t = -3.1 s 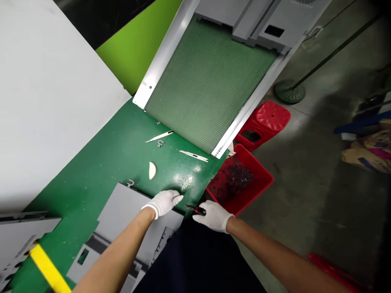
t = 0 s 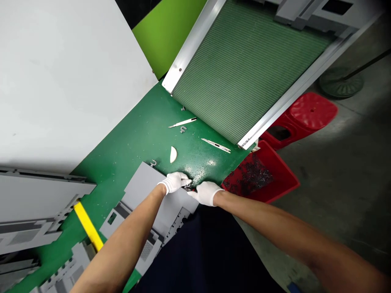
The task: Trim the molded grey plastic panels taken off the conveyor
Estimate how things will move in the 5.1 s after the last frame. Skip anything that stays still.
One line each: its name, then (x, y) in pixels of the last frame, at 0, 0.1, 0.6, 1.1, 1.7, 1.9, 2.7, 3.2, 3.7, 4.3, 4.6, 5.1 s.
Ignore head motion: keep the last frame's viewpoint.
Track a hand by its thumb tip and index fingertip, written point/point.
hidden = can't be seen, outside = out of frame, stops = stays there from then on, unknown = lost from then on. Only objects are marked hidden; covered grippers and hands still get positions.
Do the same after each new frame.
grey molded plastic panel: (150, 218) (148, 218) (148, 220) (148, 220) (144, 216) (154, 218) (153, 211) (152, 209) (152, 210) (152, 211) (150, 211) (152, 214)
red and black side cutters: (191, 189) (190, 189) (192, 193) (189, 191) (205, 192) (207, 193) (159, 171) stops
left hand: (192, 182)/(187, 185) (193, 182)/(187, 186) (192, 183)/(187, 188) (192, 183)/(186, 187) (207, 165)/(212, 162) (160, 150)/(153, 150) (158, 161)/(154, 168) (154, 159)/(153, 166) (155, 160)/(152, 166) (150, 157)/(151, 165) stops
right hand: (187, 194)/(200, 195) (188, 193)/(200, 196) (190, 197)/(199, 198) (188, 195)/(198, 196) (205, 193)/(210, 205) (206, 195)/(210, 208) (155, 174)/(166, 178) (155, 173)/(166, 179) (155, 172)/(167, 177) (152, 171)/(165, 176) stops

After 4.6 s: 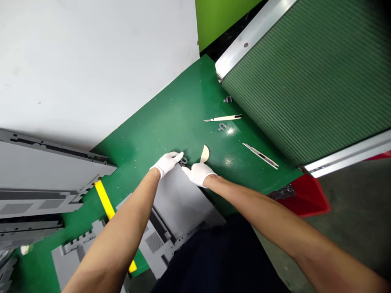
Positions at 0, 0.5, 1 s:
right hand: (182, 168)/(193, 175) (182, 170)/(191, 176) (190, 169)/(199, 178)

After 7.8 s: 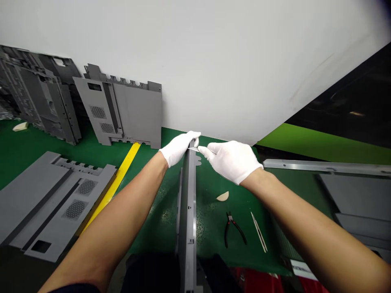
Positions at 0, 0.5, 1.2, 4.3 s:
grey molded plastic panel: (189, 220) (189, 222) (189, 222) (204, 220)
white utility knife: (197, 149) (197, 151) (197, 154) (249, 206)
left hand: (201, 132)/(196, 147) (201, 134)/(196, 147) (202, 134)/(196, 147) (182, 154)/(186, 163)
right hand: (200, 149)/(214, 160) (201, 153)/(216, 159) (201, 154)/(217, 162) (231, 199)/(228, 219)

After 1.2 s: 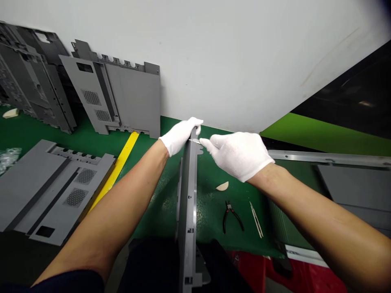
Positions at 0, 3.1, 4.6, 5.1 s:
grey molded plastic panel: (189, 212) (204, 210) (222, 218) (220, 219)
white utility knife: (198, 142) (253, 197) hidden hidden
left hand: (203, 120)/(197, 134) (181, 142)/(186, 152) (241, 129)/(233, 132) (237, 129)/(230, 132)
right hand: (203, 142)/(220, 151) (235, 189)/(231, 209) unknown

